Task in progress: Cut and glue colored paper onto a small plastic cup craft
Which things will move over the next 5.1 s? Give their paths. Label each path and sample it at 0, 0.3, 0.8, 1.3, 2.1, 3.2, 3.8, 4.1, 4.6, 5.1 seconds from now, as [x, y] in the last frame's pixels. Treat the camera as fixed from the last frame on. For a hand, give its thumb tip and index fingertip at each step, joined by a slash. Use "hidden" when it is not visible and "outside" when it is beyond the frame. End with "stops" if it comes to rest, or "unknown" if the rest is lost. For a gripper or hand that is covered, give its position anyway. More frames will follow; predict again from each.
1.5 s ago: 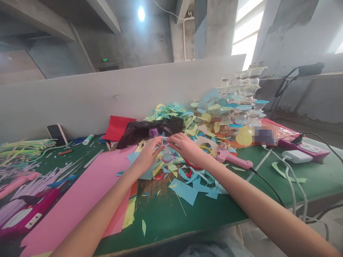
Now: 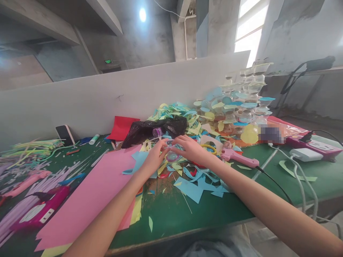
left hand: [169, 148]/[169, 144] [171, 155]/[166, 145] [173, 157]/[169, 153] [168, 156]/[168, 150] [166, 154]/[168, 147] [169, 156]/[170, 150] [156, 143]/[155, 149] [141, 148]/[136, 150] [136, 152]/[134, 154] [133, 151]/[133, 152]
right hand: [172, 149]/[172, 146] [172, 147]/[173, 146] [168, 148]/[173, 138] [168, 155]/[172, 143] [169, 155]/[171, 142] [174, 155]/[175, 144] [172, 148]/[175, 140] [173, 148]/[177, 141] stops

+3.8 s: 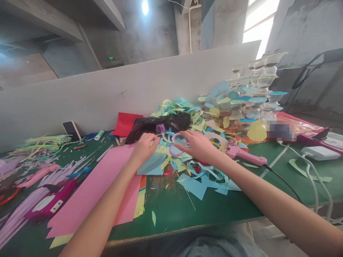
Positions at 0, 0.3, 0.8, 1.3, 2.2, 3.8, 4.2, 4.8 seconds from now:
small light blue paper strip: [140, 152] [140, 152] [140, 152] [138, 158] [133, 138] [142, 137] stops
left hand: [159, 140]/[158, 145] [143, 144]/[139, 145] [139, 148]/[138, 150] [136, 147]/[136, 148] [128, 139]/[128, 137] [141, 138]/[139, 135] [143, 131]/[144, 134] unknown

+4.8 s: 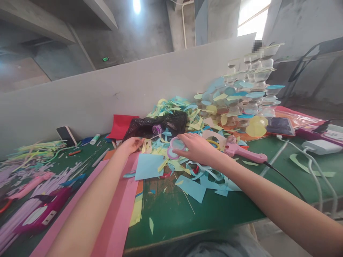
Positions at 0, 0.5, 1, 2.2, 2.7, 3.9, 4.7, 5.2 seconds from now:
small clear plastic cup craft: [175, 148] [175, 148] [174, 148] [174, 153] [174, 152] [172, 141] [173, 149] [172, 150]
small light blue paper strip: [135, 140] [134, 140] [133, 139] [158, 141] [165, 140] [149, 135] [137, 139] [136, 138]
right hand: [173, 150]/[177, 142] [173, 150]/[177, 142] [172, 149]/[174, 138] [168, 152]/[173, 148] [168, 152]/[174, 149] [172, 150]/[169, 136] [169, 149]/[172, 138] [169, 152]/[171, 140]

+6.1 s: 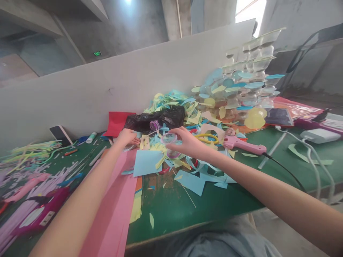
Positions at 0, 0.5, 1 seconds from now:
small light blue paper strip: [137, 135] [133, 133] [119, 121]
left hand: [137, 138]/[136, 137] [132, 136]/[133, 136] [117, 124]/[119, 122]

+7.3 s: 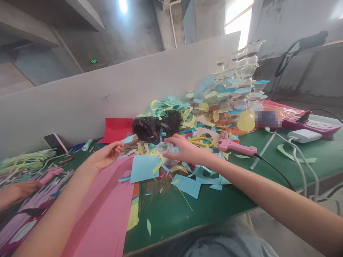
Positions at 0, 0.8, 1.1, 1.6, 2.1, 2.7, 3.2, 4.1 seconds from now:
small clear plastic cup craft: [167, 153] [169, 155] [169, 155] [167, 154] [167, 151] [165, 155] [169, 152] [171, 161]
small light blue paper strip: [128, 140] [158, 143] [157, 144] [148, 137] [129, 144] [128, 144] [121, 158] [121, 158]
left hand: [122, 143]/[120, 143] [149, 145]/[150, 153] [151, 145]/[152, 151] [140, 144]/[142, 141] [127, 148]/[130, 148] [126, 148]/[129, 151] [120, 150]/[119, 153] [143, 155]/[145, 152]
right hand: [164, 155]/[163, 144] [163, 155]/[164, 143] [164, 156]/[164, 144] [163, 158]/[164, 142] [170, 142]/[170, 145] [168, 149]/[171, 151] [170, 140]/[172, 144] [177, 131]/[181, 139]

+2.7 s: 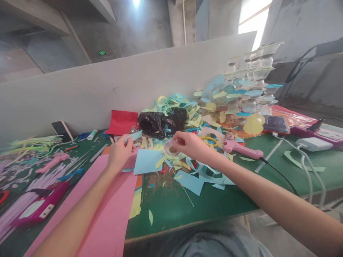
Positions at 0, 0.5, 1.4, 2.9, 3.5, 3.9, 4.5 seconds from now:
small clear plastic cup craft: [171, 149] [174, 147] [176, 156] stops
small light blue paper strip: [135, 136] [128, 148] stops
folded light blue paper sheet: [148, 161] [148, 161] [149, 162] [157, 141] [165, 145] [168, 145] [161, 133]
left hand: [131, 140]/[133, 143] [124, 142]/[123, 144] [147, 149]/[149, 145] [159, 147]/[159, 143] [160, 148]/[158, 159] [162, 150]/[155, 163] [163, 149]/[166, 150]
right hand: [174, 144]/[176, 147] [175, 136]/[177, 140] [183, 127]/[186, 136] [170, 141]/[173, 143] [169, 139]/[177, 145] [171, 135]/[179, 142] [163, 147]/[171, 152]

